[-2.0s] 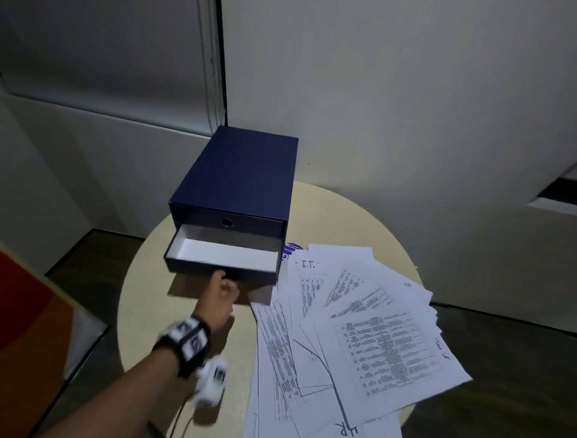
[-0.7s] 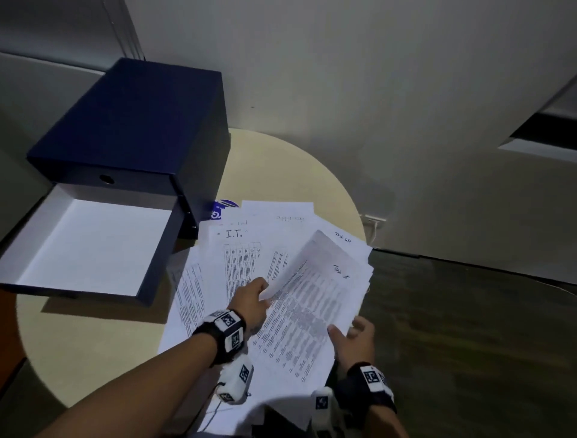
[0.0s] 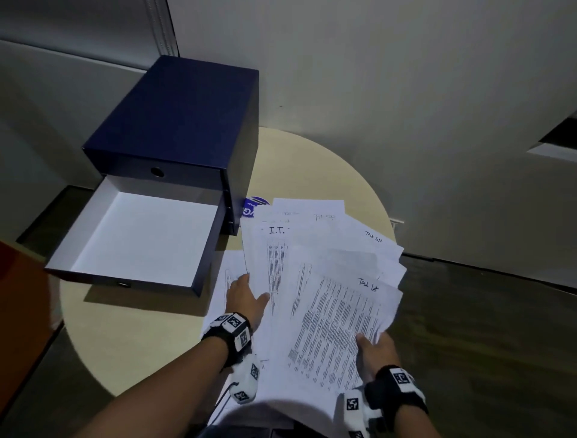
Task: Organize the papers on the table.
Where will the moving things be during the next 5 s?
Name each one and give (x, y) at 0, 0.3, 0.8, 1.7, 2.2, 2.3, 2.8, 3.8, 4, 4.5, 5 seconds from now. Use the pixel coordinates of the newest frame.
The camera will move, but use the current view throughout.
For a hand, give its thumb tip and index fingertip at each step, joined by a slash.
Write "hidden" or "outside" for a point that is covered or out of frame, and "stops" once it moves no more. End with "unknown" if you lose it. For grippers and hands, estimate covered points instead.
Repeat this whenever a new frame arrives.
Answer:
stack of printed white papers: (316, 312) (316, 312) (314, 288) (318, 319) (319, 305) (314, 294) (310, 314) (309, 316) (308, 311) (309, 303) (310, 278)
left hand: (267, 292)/(248, 277) (254, 275)/(255, 272) (265, 224)/(263, 217) (270, 301)/(248, 289) (238, 228)/(242, 216) (236, 213)/(237, 204) (263, 324)/(279, 304) (233, 261)/(251, 240) (211, 215)/(229, 187) (275, 256)/(264, 256) (275, 267)/(268, 240)
right hand: (356, 330)/(367, 330) (362, 336)/(369, 332) (363, 324)/(368, 317) (364, 355)/(364, 349) (371, 355)/(370, 349) (368, 356)/(366, 347) (343, 332)/(352, 327) (346, 351)/(356, 341) (345, 349)/(354, 340) (351, 337)/(354, 320) (345, 287)/(351, 282)

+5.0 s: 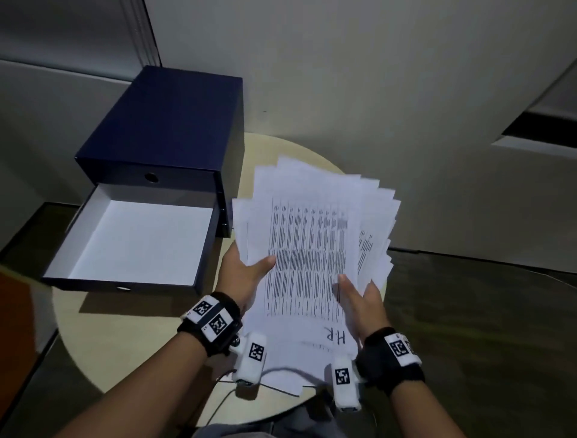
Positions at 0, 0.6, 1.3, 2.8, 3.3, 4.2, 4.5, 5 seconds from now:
stack of printed white papers: (308, 266) (298, 273) (296, 294) (302, 288) (303, 290) (309, 270) (351, 280) (339, 288)
left hand: (274, 259)/(266, 234) (251, 278)/(252, 288) (231, 310)/(219, 315) (224, 291)/(220, 307) (236, 317)/(228, 315) (273, 284)/(272, 288) (295, 298)/(292, 299) (257, 291)/(247, 276)
right hand: (341, 274)/(345, 271) (324, 281)/(327, 278) (359, 314)/(361, 322) (359, 300)/(364, 300) (401, 297)/(401, 295) (342, 295)/(340, 282) (347, 310)/(356, 313) (360, 335)/(370, 338)

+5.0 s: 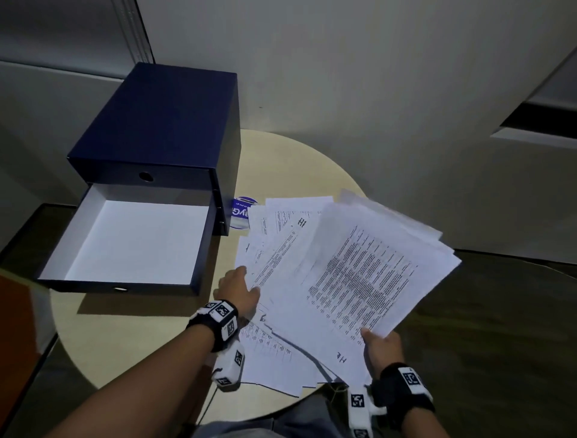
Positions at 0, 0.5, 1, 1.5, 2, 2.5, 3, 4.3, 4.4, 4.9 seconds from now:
stack of printed white papers: (338, 284) (325, 294) (317, 283) (316, 247) (308, 297) (306, 300) (312, 302) (309, 275) (305, 240) (304, 304)
left hand: (256, 289)/(246, 274) (261, 291)/(257, 283) (241, 216)/(242, 212) (244, 239)/(241, 234) (251, 312)/(244, 286) (260, 311)/(249, 283) (260, 307)/(259, 307) (209, 180)/(211, 179) (226, 188)/(223, 181) (255, 306)/(252, 297)
right hand: (360, 331)/(369, 334) (354, 347)/(369, 350) (342, 341)/(354, 339) (345, 319)/(353, 323) (343, 331)/(346, 322) (350, 318)/(359, 323) (346, 341)/(348, 329) (349, 341)/(357, 333) (349, 339)/(357, 333) (360, 309)/(353, 320)

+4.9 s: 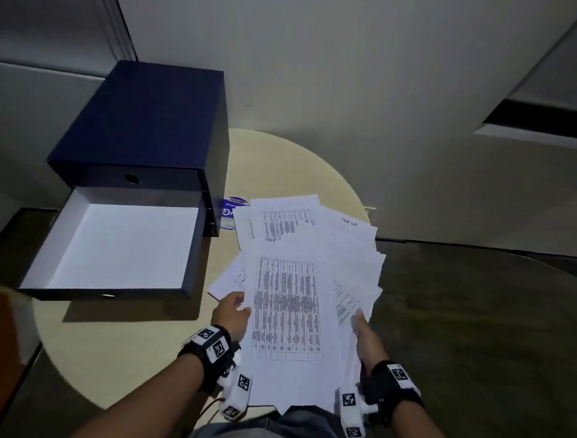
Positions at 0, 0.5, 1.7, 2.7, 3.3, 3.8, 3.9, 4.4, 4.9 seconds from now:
stack of printed white papers: (298, 303) (300, 305) (283, 301) (269, 302) (274, 306) (279, 303) (282, 302) (290, 290) (281, 295)
left hand: (248, 306)/(245, 298) (262, 315)/(245, 322) (225, 321)/(223, 310) (224, 303)/(224, 302) (227, 323)/(217, 310) (225, 325)/(217, 311) (226, 324)/(217, 311) (226, 325)/(218, 311) (240, 324)/(227, 309)
right hand: (353, 306)/(346, 317) (337, 336)/(338, 313) (365, 301)/(367, 299) (300, 326)/(314, 328) (334, 276)/(352, 266) (359, 277)/(363, 276) (373, 275)/(374, 273) (404, 235)/(408, 230) (317, 314)/(315, 314)

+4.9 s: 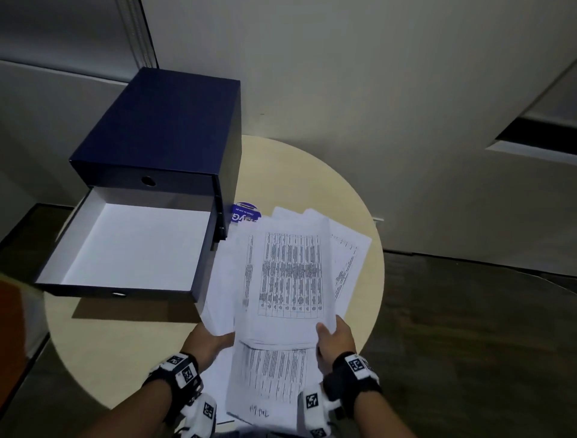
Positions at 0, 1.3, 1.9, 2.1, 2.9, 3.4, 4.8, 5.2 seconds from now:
stack of printed white papers: (287, 303) (271, 308) (271, 307) (270, 305) (266, 307) (272, 305) (267, 315) (268, 314)
left hand: (244, 330)/(233, 314) (227, 327)/(225, 317) (222, 327)/(221, 325) (223, 326)/(214, 327) (222, 327)/(208, 333) (220, 331)/(204, 334) (226, 312)/(224, 309) (225, 325)/(217, 323)
right hand: (322, 324)/(320, 324) (309, 316)/(319, 326) (328, 287)/(334, 301) (351, 286)/(349, 299) (320, 277)/(338, 281) (353, 268)/(365, 275) (286, 309)/(298, 307) (328, 274)/(355, 278)

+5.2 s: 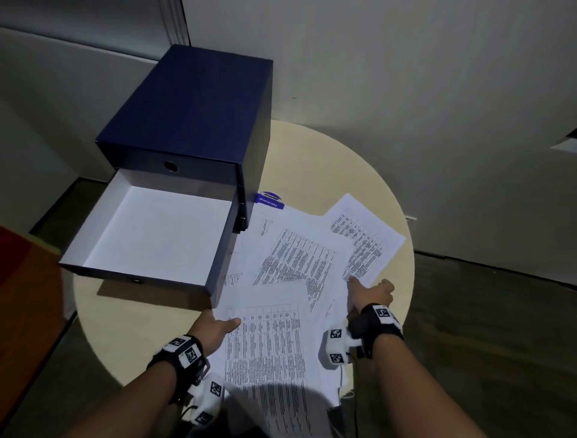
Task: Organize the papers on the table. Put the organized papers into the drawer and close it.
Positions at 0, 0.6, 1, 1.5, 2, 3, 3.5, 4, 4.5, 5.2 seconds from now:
stack of printed white papers: (284, 312) (270, 311) (264, 313) (272, 319) (304, 316) (365, 216) (356, 224) (347, 231) (360, 220) (353, 241)
left hand: (240, 318)/(233, 314) (208, 330)/(206, 327) (208, 328)/(200, 331) (221, 328)/(221, 323) (251, 315)/(246, 295) (294, 259)/(285, 259) unknown
right hand: (352, 277)/(381, 283) (361, 288)/(377, 296) (311, 282)/(315, 291) (421, 272)/(422, 275) (352, 303)/(365, 286) (366, 268)/(374, 267) unknown

